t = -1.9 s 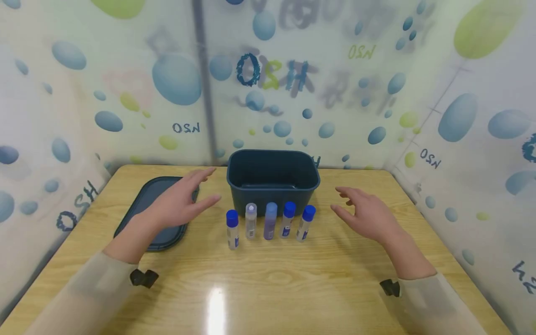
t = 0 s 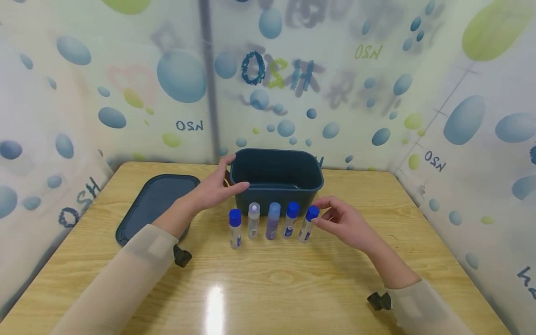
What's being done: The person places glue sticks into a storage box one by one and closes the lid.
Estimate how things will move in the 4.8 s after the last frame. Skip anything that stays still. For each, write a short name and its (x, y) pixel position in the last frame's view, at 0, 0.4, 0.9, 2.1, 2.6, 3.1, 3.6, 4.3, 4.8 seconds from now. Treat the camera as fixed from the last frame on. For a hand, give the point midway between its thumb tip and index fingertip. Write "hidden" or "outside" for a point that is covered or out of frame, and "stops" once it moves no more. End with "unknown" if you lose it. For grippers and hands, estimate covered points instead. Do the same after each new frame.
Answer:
clear glue stick with dark blue cap: (309, 223) (309, 223) (309, 224) (327, 187) (313, 167) (295, 160) (281, 159) (269, 162) (264, 169)
right hand: (308, 215) (308, 216) (308, 216) (329, 174) (316, 152) (293, 145) (278, 144) (265, 149) (259, 157)

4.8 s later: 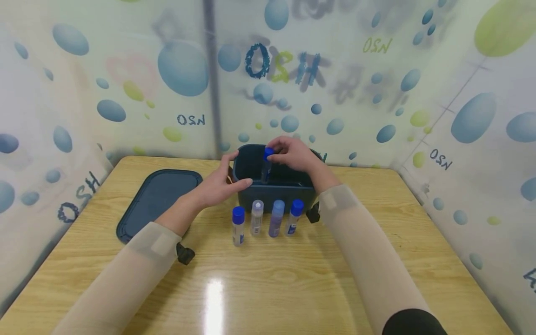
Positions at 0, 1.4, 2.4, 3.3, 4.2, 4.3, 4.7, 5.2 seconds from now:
clear glue stick with dark blue cap: (267, 166) (257, 169) stops
right hand: (263, 153) (253, 157) (258, 146) (294, 165) (299, 207) (296, 207) stops

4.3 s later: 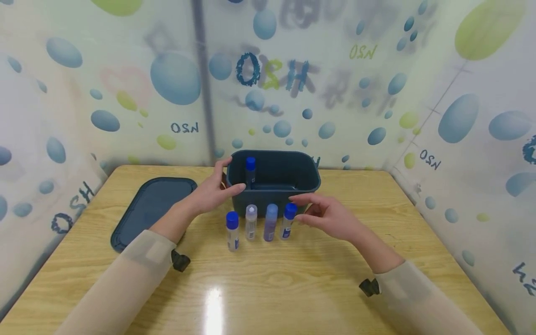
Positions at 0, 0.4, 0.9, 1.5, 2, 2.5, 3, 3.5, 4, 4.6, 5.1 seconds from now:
clear glue stick with dark blue cap: (288, 221) (288, 222) (289, 221) (296, 222) (304, 213) (309, 199) (312, 176) (305, 163) (286, 166) (271, 168) (269, 169)
right hand: (289, 210) (286, 212) (286, 212) (294, 213) (302, 204) (310, 185) (317, 162) (310, 151) (288, 154) (269, 155) (265, 157)

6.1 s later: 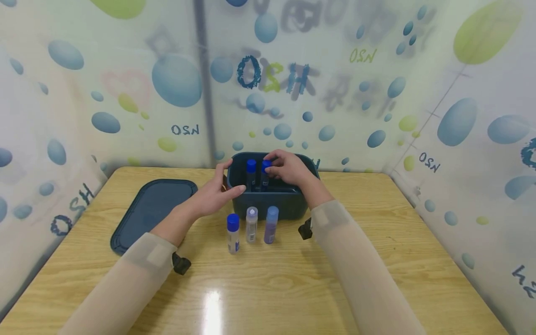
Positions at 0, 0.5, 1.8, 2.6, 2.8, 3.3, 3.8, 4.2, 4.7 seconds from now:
right hand: (260, 165) (259, 165) (267, 144) (283, 167) (283, 180) (282, 206) (275, 213) (269, 214) (266, 214)

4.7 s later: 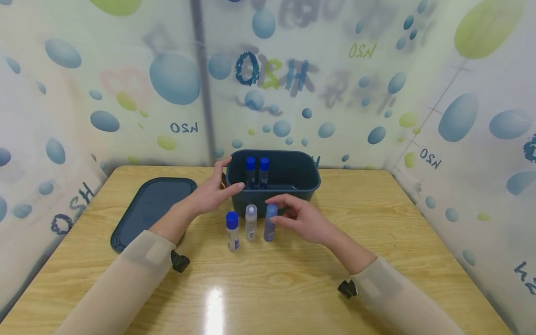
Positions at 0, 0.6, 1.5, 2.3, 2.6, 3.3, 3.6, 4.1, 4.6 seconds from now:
purple glue stick with light blue cap: (271, 222) (274, 222) (298, 202) (314, 170) (312, 161) (294, 165) (286, 166) (281, 170) (280, 174)
right hand: (265, 212) (270, 210) (297, 190) (315, 153) (312, 145) (290, 150) (282, 153) (277, 159) (276, 164)

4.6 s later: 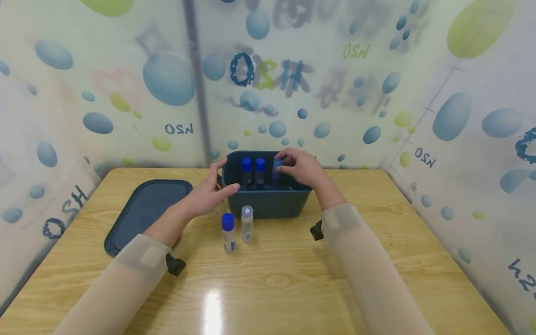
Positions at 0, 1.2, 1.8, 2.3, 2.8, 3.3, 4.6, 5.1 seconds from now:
right hand: (272, 164) (269, 163) (269, 162) (275, 152) (274, 163) (259, 196) (242, 217) (244, 218)

